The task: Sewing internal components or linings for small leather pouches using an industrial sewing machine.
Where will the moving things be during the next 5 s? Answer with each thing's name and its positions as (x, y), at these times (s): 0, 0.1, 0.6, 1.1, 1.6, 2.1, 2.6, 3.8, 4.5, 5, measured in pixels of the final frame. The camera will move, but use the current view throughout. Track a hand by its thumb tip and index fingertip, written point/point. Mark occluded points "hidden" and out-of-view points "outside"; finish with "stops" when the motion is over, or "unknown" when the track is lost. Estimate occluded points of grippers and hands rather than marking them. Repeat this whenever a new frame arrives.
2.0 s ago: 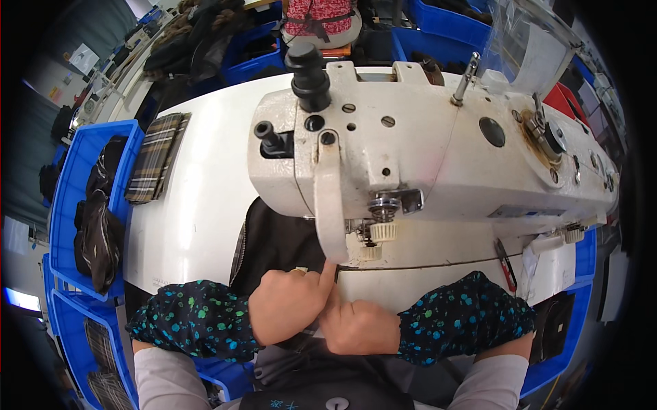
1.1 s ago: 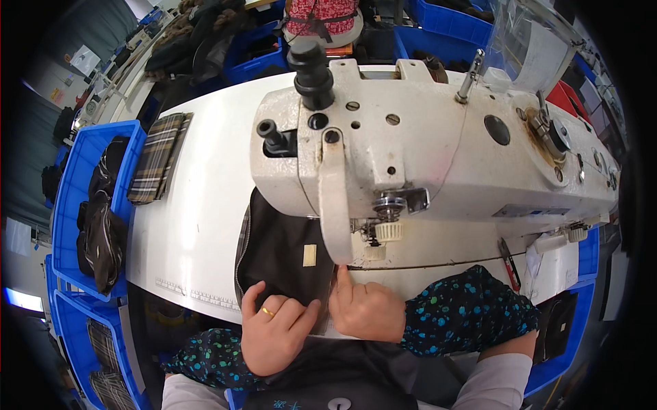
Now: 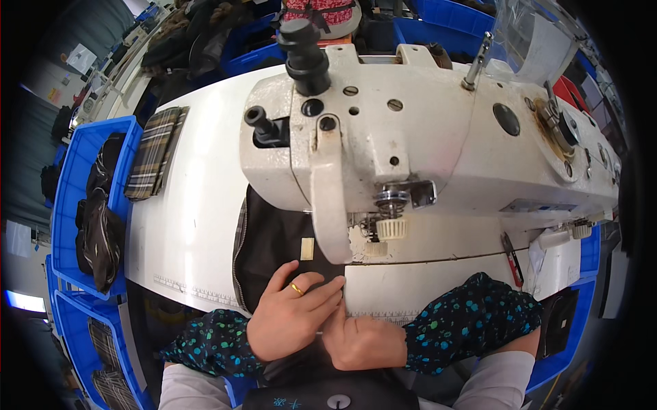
dark brown zippered pouch with tan label: (282, 248) (282, 242) (259, 212) (263, 221) (258, 215) (259, 220) (256, 204) (253, 208) (249, 170) (250, 168)
left hand: (320, 314)/(337, 295) (321, 305)/(337, 285) (326, 253)/(344, 237) (310, 274)/(327, 260) (309, 269)/(329, 254) (316, 268)/(333, 254) (318, 240)/(327, 231) (312, 252)/(325, 237) (317, 233)/(331, 215) (317, 234)/(328, 218)
right hand: (339, 329)/(339, 311) (339, 321)/(340, 303) (345, 277)/(342, 262) (347, 294)/(348, 287) (341, 295)/(339, 273) (342, 297)/(338, 273) (344, 268)/(339, 245) (349, 271)/(340, 248) stops

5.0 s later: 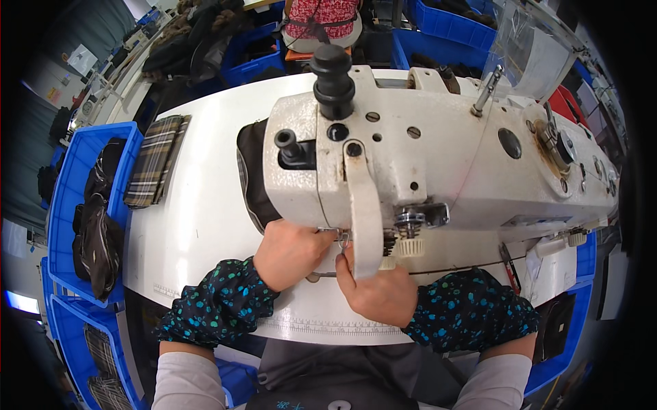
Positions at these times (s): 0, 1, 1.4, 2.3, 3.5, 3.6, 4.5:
dark brown zippered pouch with tan label: (256, 179) (244, 207) (243, 213) (240, 226) (242, 220) stops
left hand: (322, 246)/(333, 230) (334, 244)/(336, 235) (335, 243)/(333, 237) (330, 234)/(328, 204) (315, 227)/(318, 211) (313, 227)/(318, 212) (319, 192)/(317, 182)
right hand: (356, 279)/(346, 259) (363, 259)/(368, 248) (359, 261)/(375, 255) (347, 278)/(339, 266) (353, 277)/(353, 266) (347, 282)/(338, 268) (359, 268)/(351, 251)

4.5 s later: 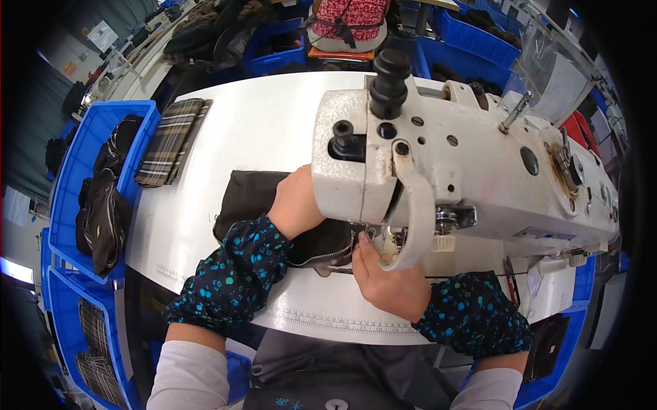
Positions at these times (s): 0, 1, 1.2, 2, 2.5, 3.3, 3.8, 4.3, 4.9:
dark brown zippered pouch with tan label: (262, 205) (179, 277) (231, 280) (550, 364) (540, 356) stops
dark brown zippered pouch with tan label: (104, 221) (104, 221) (104, 221) (104, 221) (104, 221) (104, 221) (104, 221) (106, 224) (253, 345)
plaid lining piece: (169, 141) (169, 141) (169, 141) (169, 141) (169, 141) (172, 142) (251, 234) (279, 235) (269, 249)
left hand: (337, 188)/(336, 179) (155, 263)/(165, 234) (241, 254)/(236, 259) (280, 260)/(275, 266) (299, 268)/(293, 262) (187, 170)/(181, 174) (235, 230)/(224, 216) (114, 204)/(108, 208) (183, 312)/(177, 307)
right hand: (369, 267)/(364, 250) (364, 258)/(360, 252) (338, 317)/(342, 281) (547, 394)/(555, 385) (515, 311)/(519, 303) (392, 279)/(391, 273) (295, 308)/(300, 280) (334, 280)/(332, 257) (330, 353)/(315, 335)

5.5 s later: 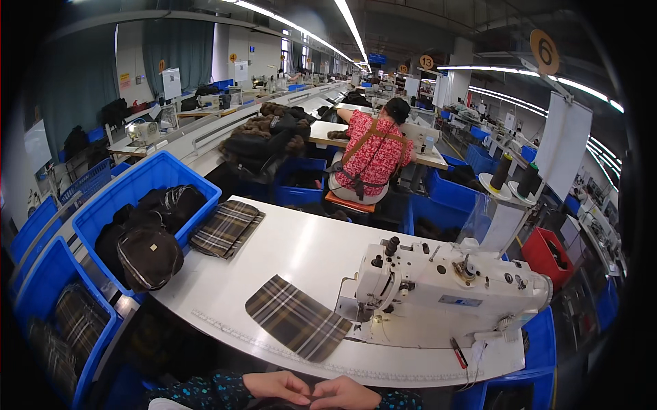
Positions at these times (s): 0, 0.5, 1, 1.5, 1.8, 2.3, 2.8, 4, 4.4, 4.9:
dark brown zippered pouch with tan label: (298, 404) (334, 398) (300, 406) outside (282, 384) (301, 320) (310, 325) (313, 333) (314, 335) (316, 322)
plaid lining piece: (298, 318) (298, 318) (298, 318) (298, 318) (298, 318) (298, 318) (314, 349) (314, 349) (314, 350) (318, 340)
left hand: (307, 401)/(307, 403) (237, 376)/(235, 373) (315, 394)/(338, 378) (305, 404)/(310, 400) (292, 389)/(281, 361) (334, 314)/(333, 305) (337, 310)/(333, 301) (336, 318)/(339, 307) (335, 316)/(338, 303) (339, 306)/(346, 297)
right hand: (311, 407)/(315, 406) (429, 398)/(420, 395) outside outside outside/(303, 409) (334, 352)/(331, 344) (367, 329)/(364, 324) (342, 358)/(341, 349) (341, 359)/(340, 350) (350, 349)/(349, 339)

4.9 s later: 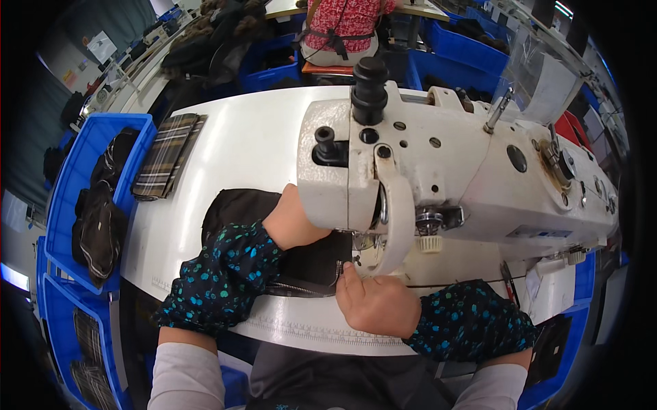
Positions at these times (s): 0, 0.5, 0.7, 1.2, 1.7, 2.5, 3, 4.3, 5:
dark brown zippered pouch with tan label: (296, 256) (296, 245) (299, 245) (262, 217) (264, 220) (264, 225) (258, 209) (250, 231) (284, 296)
plaid lining piece: (300, 290) (306, 278) (306, 276) (235, 259) (236, 262) (238, 268) (236, 244) hidden (292, 323)
left hand: (334, 215)/(342, 200) (344, 206)/(355, 189) (342, 203)/(352, 187) (339, 272)/(341, 254) (328, 274)/(345, 258) (339, 273)/(352, 262) (333, 265)/(344, 253) (330, 264)/(339, 250) (330, 246)/(333, 231)
right hand: (355, 290)/(351, 275) (361, 278)/(361, 268) (360, 277)/(358, 267) (359, 270)/(353, 255) (361, 285)/(352, 269) (356, 286)/(348, 271) (356, 273)/(346, 257) (356, 268)/(345, 250) (356, 274)/(365, 274)

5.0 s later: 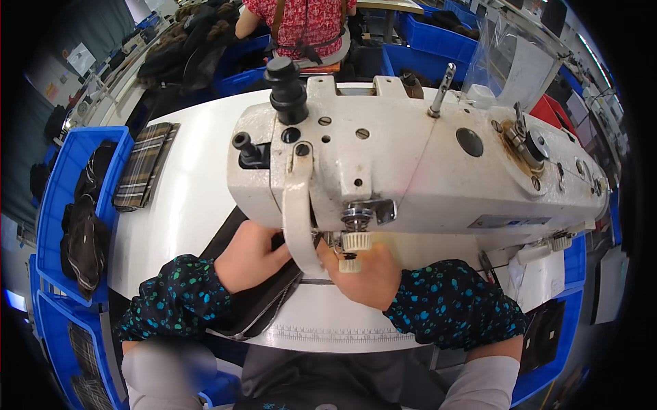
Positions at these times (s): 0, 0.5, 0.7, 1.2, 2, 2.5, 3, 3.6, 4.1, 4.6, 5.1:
dark brown zippered pouch with tan label: (257, 297) (260, 308) (265, 308) (267, 311) (268, 314) (265, 328) (268, 328) (271, 291) (268, 277) (265, 262) (243, 222)
plaid lining piece: (265, 323) (295, 329) (292, 332) (299, 319) (297, 329) (284, 346) (282, 346) (284, 310) (292, 302) (294, 281) (302, 286)
left hand: (297, 245)/(299, 230) (292, 250)/(289, 246) (293, 248)/(294, 239) (295, 263)/(307, 250) (300, 266)/(315, 251) (292, 296)/(314, 280) (298, 296)/(316, 282) (301, 254)/(310, 244) (281, 235)/(291, 225) (253, 233)/(262, 226) (283, 278)/(297, 256)
right hand: (328, 271)/(338, 271) (324, 272)/(317, 263) (323, 295)/(322, 288) (329, 279)/(328, 268) (328, 295)/(331, 286) (326, 331)/(324, 306) (327, 336)/(325, 310) (314, 319)/(325, 282) (326, 280)/(323, 273) (324, 297)/(324, 292) (328, 274)/(317, 264)

